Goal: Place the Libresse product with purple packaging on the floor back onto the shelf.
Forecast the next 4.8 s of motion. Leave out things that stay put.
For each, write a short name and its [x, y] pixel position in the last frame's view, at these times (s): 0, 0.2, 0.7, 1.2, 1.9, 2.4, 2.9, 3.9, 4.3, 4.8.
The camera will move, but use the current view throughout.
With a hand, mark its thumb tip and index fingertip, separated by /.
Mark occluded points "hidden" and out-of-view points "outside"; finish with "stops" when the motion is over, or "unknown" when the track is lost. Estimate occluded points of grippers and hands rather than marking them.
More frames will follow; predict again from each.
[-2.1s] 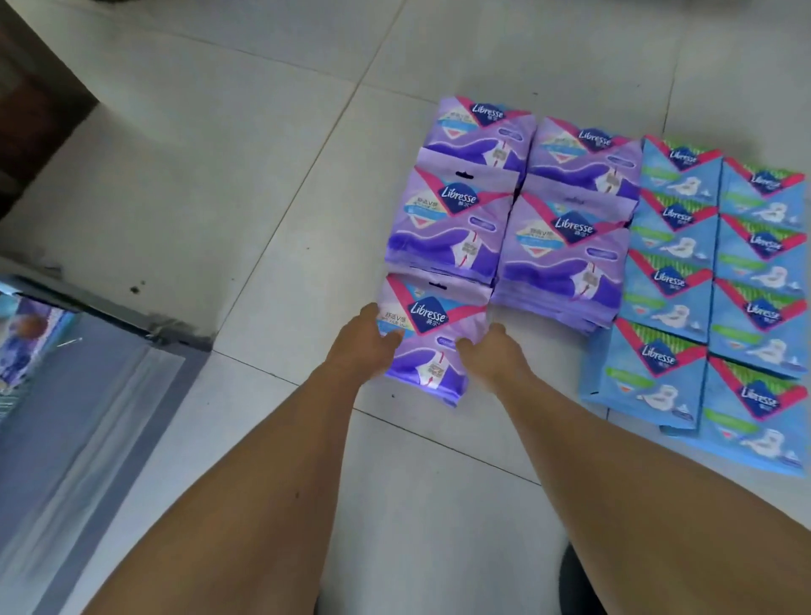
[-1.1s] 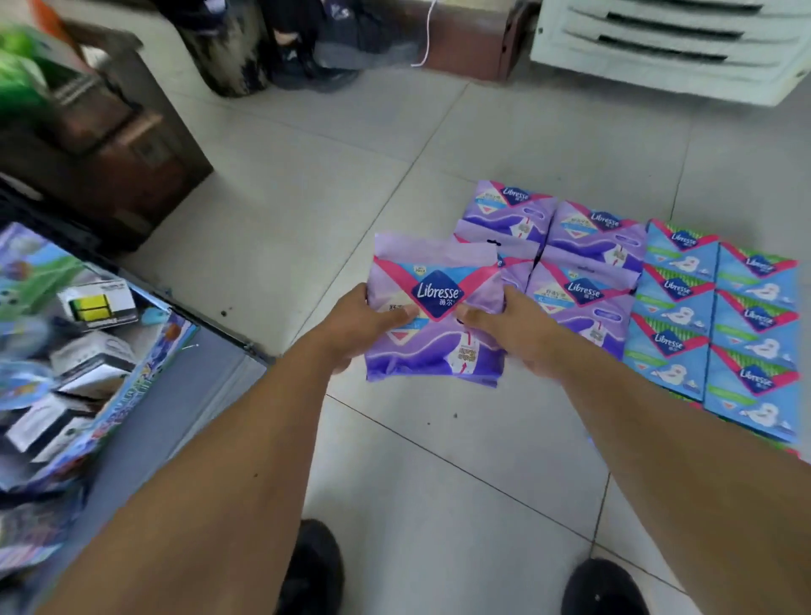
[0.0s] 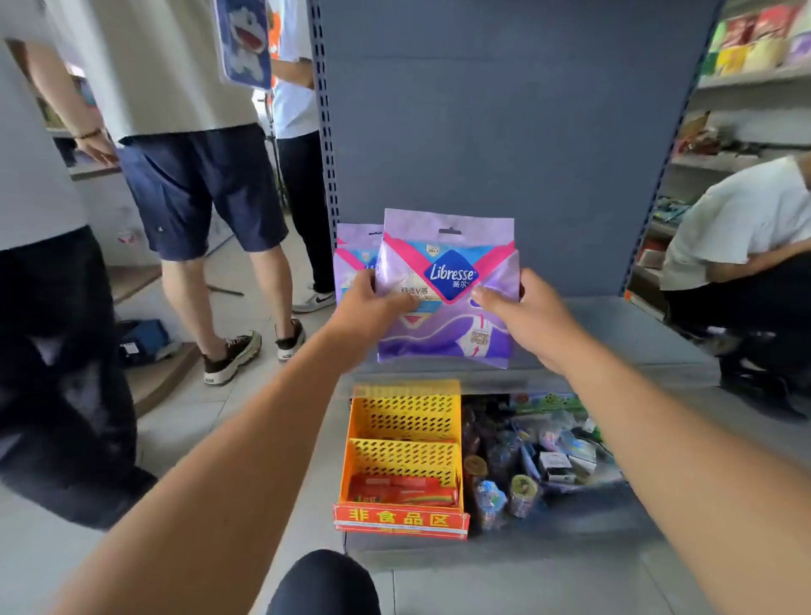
purple Libresse pack: [446, 289] [398, 277] [372, 276] [379, 285] stops
left hand: [417, 301]/[398, 286] [373, 286]/[356, 274] [353, 284]/[336, 276] [359, 296]/[348, 294] [377, 286]/[366, 261] [594, 332]/[580, 301] outside outside outside outside
right hand: [470, 287]/[482, 283] [421, 276]/[445, 277] [392, 277]/[407, 271] [400, 290]/[412, 286] [431, 297]/[441, 281] [641, 351]/[652, 322] outside outside outside outside

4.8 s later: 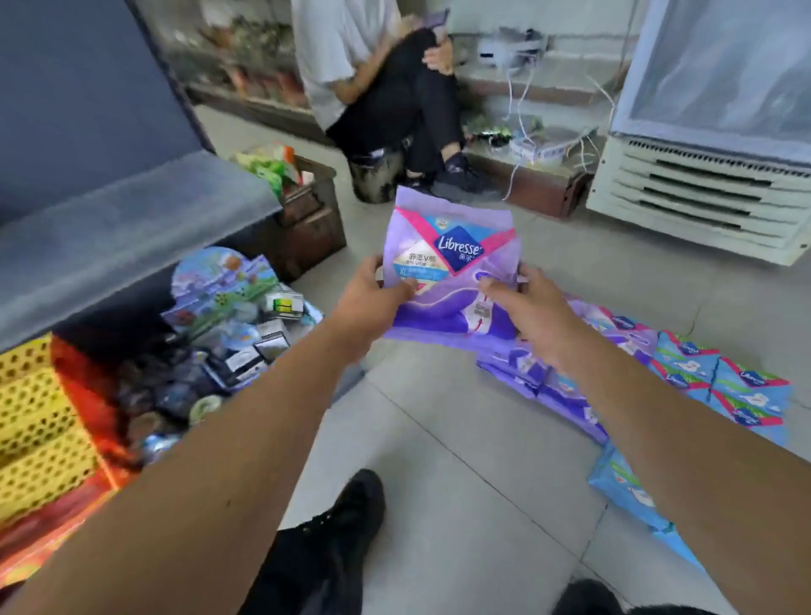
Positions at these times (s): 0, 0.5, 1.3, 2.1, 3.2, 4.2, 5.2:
purple Libresse pack: [451, 266] outside outside outside outside hidden hidden
purple Libresse pack: [577, 399] [577, 399] [577, 399] [577, 399] [577, 399] [577, 399] [541, 392]
left hand: [417, 282]/[402, 262] outside outside outside outside [496, 318]/[490, 305] [518, 371]/[507, 385]
right hand: [472, 278]/[487, 281] outside outside outside outside [567, 344]/[578, 337] [555, 419]/[549, 404]

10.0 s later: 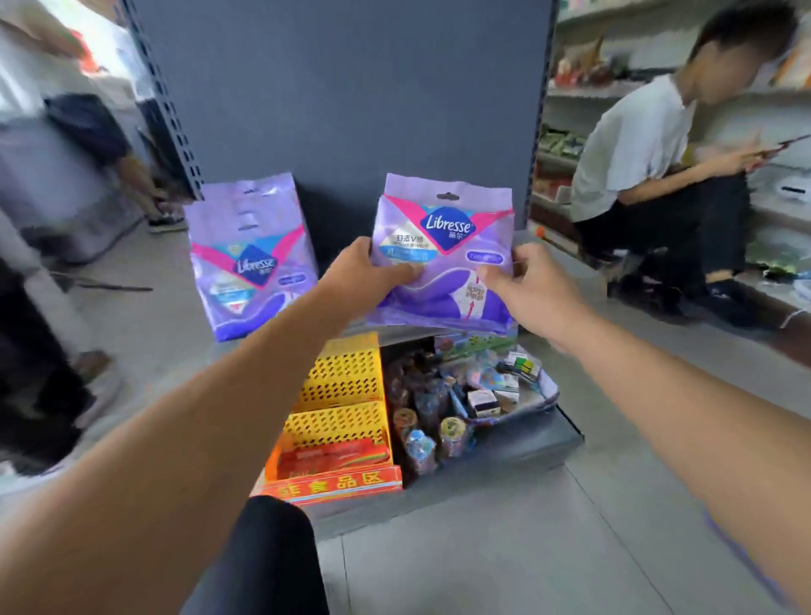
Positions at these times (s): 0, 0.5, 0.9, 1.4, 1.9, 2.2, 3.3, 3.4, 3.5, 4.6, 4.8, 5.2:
purple Libresse pack: [442, 251] [278, 256] [286, 284] [276, 285] [272, 284] [279, 283] [255, 281] stops
purple Libresse pack: hidden hidden hidden hidden hidden hidden hidden hidden hidden [778, 519] [772, 524] [778, 474]
left hand: [426, 266]/[394, 261] [247, 275]/[217, 270] [244, 304]/[216, 294] [234, 310]/[211, 305] [228, 308]/[209, 301] [230, 310]/[214, 301] [338, 297]/[336, 261] [399, 301]/[396, 267] [475, 307]/[469, 278] [748, 512]/[730, 486] [743, 514]/[721, 504] [766, 477]/[749, 469]
right hand: [475, 266]/[495, 269] [291, 261]/[311, 244] [294, 297]/[311, 268] [285, 302]/[300, 270] [276, 304]/[293, 271] [279, 301]/[297, 271] [363, 301]/[369, 272] [422, 306]/[429, 281] [504, 319]/[513, 304] [791, 546]/outside [783, 545]/[806, 565] [795, 487]/outside

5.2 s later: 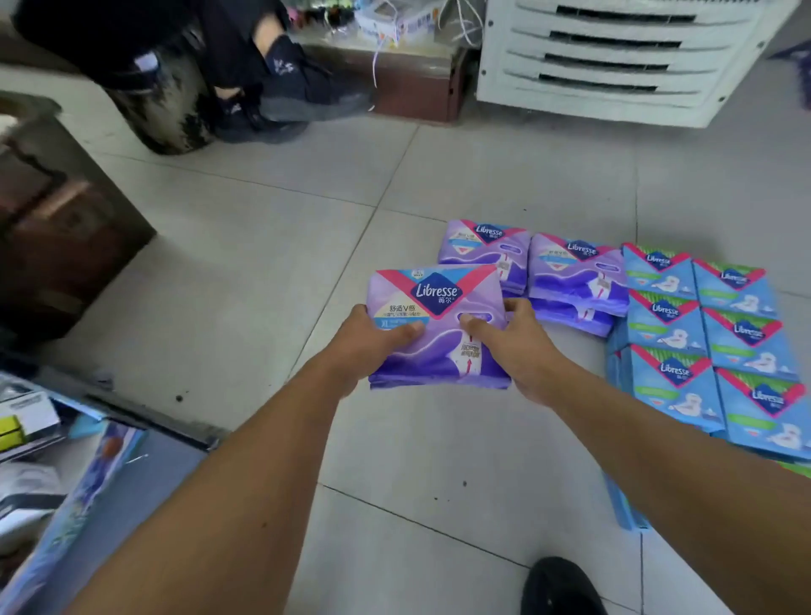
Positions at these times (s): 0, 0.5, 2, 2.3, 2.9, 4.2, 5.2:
purple Libresse pack: [437, 323] outside hidden hidden hidden hidden hidden

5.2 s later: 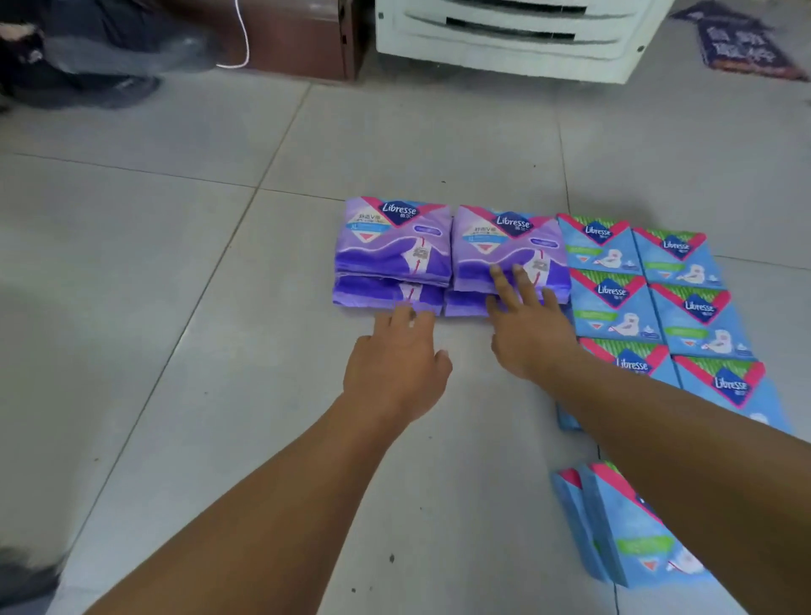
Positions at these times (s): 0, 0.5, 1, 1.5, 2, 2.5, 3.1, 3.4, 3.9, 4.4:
purple Libresse pack: [509, 247] [492, 318] [455, 324] hidden hidden hidden hidden hidden hidden hidden
left hand: [445, 341]/[430, 306] [436, 289]/[428, 315] [419, 306]/[408, 300] unknown
right hand: [495, 328]/[487, 293] [485, 423]/[472, 359] [482, 402]/[465, 350] unknown

